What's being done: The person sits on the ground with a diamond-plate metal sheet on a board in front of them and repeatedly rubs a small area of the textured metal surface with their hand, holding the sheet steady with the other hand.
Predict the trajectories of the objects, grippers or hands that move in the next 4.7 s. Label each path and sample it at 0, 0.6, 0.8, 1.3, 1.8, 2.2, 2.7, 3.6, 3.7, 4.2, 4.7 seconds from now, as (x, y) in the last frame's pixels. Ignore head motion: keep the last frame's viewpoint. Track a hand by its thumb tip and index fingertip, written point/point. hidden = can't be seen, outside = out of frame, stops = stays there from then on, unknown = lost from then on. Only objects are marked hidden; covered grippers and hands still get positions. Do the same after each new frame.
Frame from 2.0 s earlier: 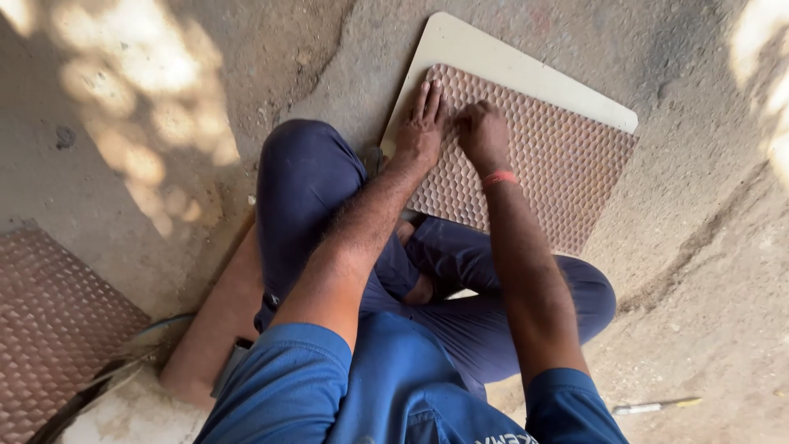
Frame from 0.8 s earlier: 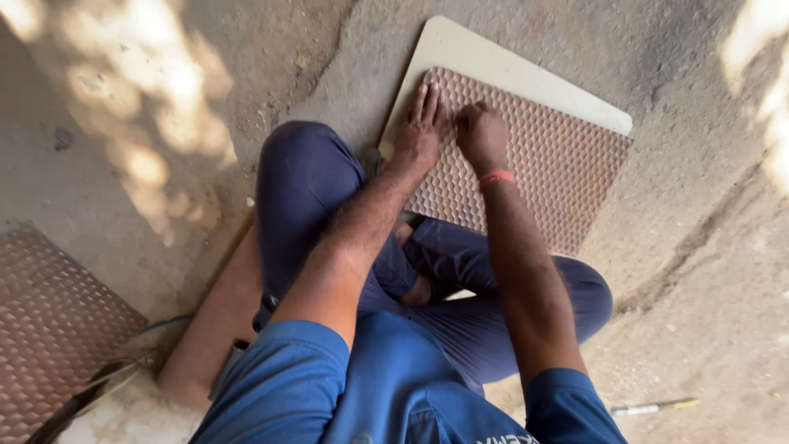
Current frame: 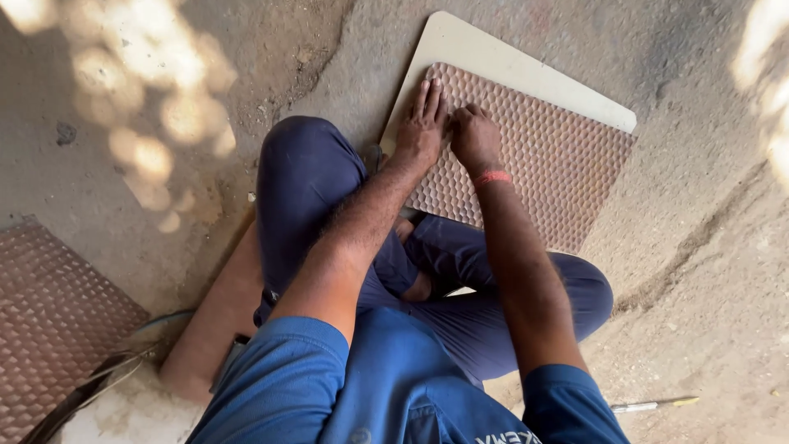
left hand: (442, 126)/(443, 94) (444, 128)/(444, 94) (436, 131)/(445, 95) (434, 130)/(443, 93) (432, 127)/(443, 96) (437, 128)/(440, 94) (437, 125)/(443, 92) (431, 134)/(443, 97) (433, 134)/(442, 96) (425, 131)/(442, 97) (434, 128)/(442, 94)
right hand: (454, 125)/(455, 124) (455, 123)/(454, 122) (469, 126)/(463, 123) (460, 107)/(463, 109) (469, 107)/(471, 111) (463, 117)/(461, 117) (463, 119)/(460, 117) (467, 112)/(468, 114) (464, 108)/(466, 111) (467, 109)/(467, 113) (466, 119)/(464, 119)

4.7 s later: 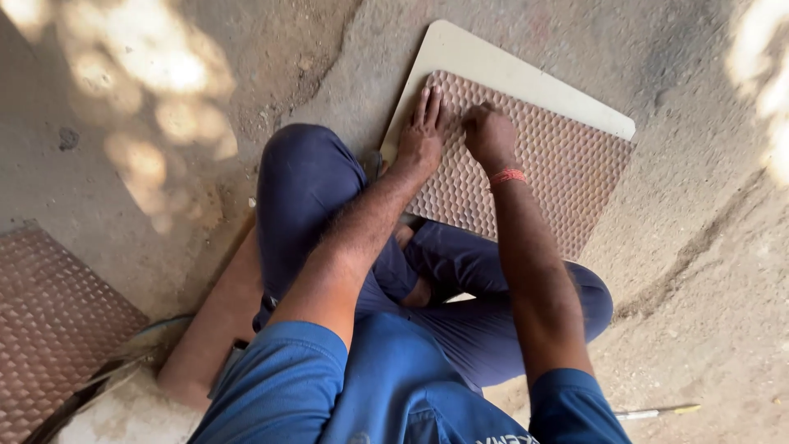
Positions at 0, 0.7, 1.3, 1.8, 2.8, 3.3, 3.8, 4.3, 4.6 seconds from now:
small piece of sandpaper: hidden hidden hidden hidden (482, 164) (473, 114) hidden hidden hidden
left hand: (434, 134)/(442, 100) (428, 138)/(442, 101) (429, 133)/(438, 96) (430, 129)/(440, 98) (429, 146)/(458, 117) (437, 142)/(457, 105) (434, 138)/(450, 99) stops
right hand: (467, 125)/(464, 125) (449, 109)/(454, 112) (453, 107)/(455, 111) (460, 110)/(460, 112) (487, 166)/(488, 163) (474, 116)/(479, 118) (457, 108)/(462, 109) (462, 100)/(467, 103) (464, 112)/(466, 112)

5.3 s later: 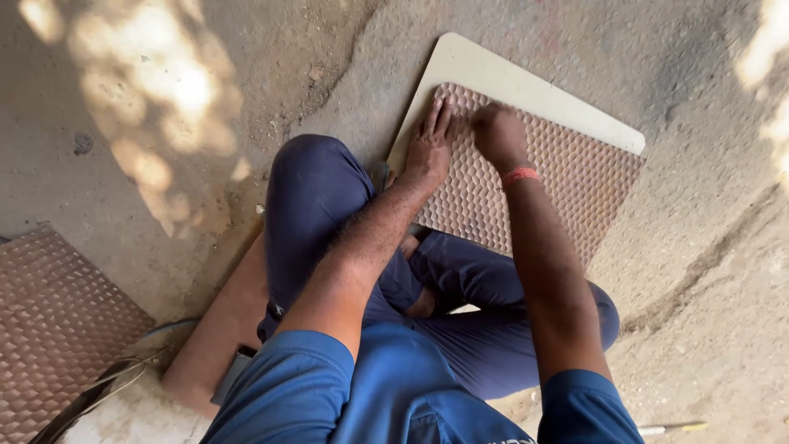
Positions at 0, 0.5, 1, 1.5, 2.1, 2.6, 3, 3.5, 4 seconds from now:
small piece of sandpaper: hidden (461, 124) (461, 126) (465, 121) (474, 120) (482, 120) hidden hidden hidden

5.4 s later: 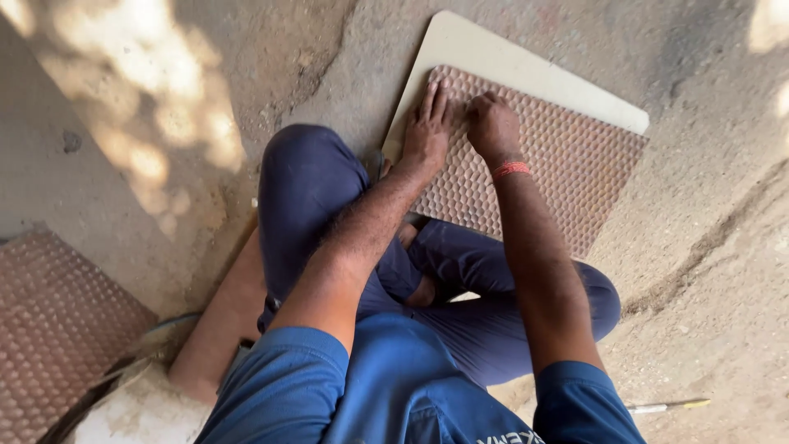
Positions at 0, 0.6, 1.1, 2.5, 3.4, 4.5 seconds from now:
copper-brown textured metal sheet: (524, 162) (525, 161) (525, 163) (523, 162) (534, 172) (547, 183)
left hand: (436, 134)/(450, 96) (438, 135)/(452, 95) (439, 132)/(450, 96) (443, 137)/(465, 97) (454, 174)/(493, 115) (445, 220)/(465, 181)
right hand: (474, 110)/(474, 110) (476, 108)/(477, 106) (468, 104)/(474, 107) (486, 143)/(490, 141) (507, 198)/(504, 188) (504, 199)/(506, 190)

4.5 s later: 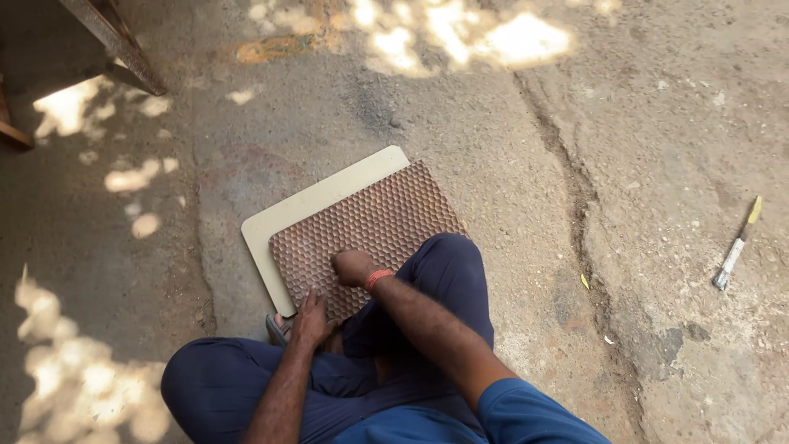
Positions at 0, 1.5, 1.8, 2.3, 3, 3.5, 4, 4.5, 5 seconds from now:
copper-brown textured metal sheet: (367, 242) (360, 244) (356, 248) (354, 238) (351, 241) (353, 240) (343, 243) stops
small piece of sandpaper: hidden (342, 268) (345, 252) (340, 239) (330, 250) (293, 240) (296, 243) (297, 244) (293, 236)
left hand: (339, 322)/(324, 291) (333, 324)/(307, 335) (331, 336)/(313, 328) (293, 285)/(276, 268) (312, 275)/(308, 246) (308, 278)/(306, 244) (312, 279)/(299, 243) (313, 277)/(304, 251) (312, 277)/(305, 252)
right hand: (340, 276)/(340, 271) (340, 275)/(339, 271) (339, 257)/(341, 258) (333, 243)/(339, 245) (325, 255)/(327, 254) (291, 241)/(295, 238) (302, 244)/(300, 245) (297, 246)/(299, 243) (293, 237)/(294, 235)

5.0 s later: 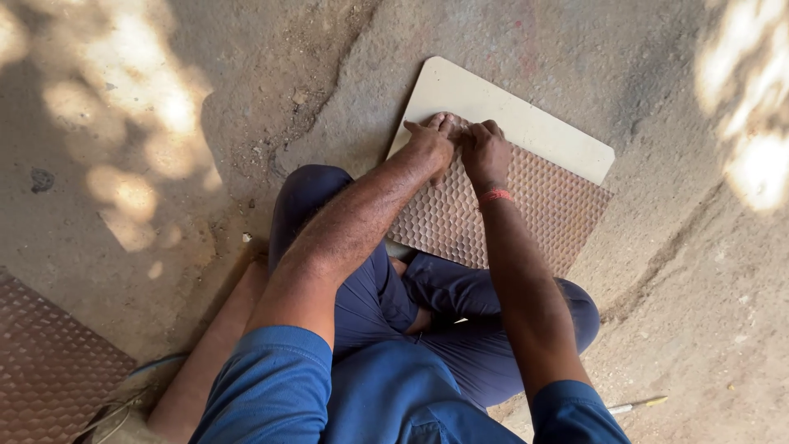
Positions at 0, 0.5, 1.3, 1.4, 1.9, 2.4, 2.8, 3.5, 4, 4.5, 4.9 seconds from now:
right hand: (465, 133)/(468, 132) (477, 128)/(480, 128) (468, 136)/(471, 136) (471, 144)/(467, 143) (475, 126)/(477, 128) (472, 125)/(478, 126) (491, 121)/(494, 123) (478, 120)/(481, 122) (468, 139)/(462, 131) (465, 125)/(470, 124) (473, 117)/(475, 119)

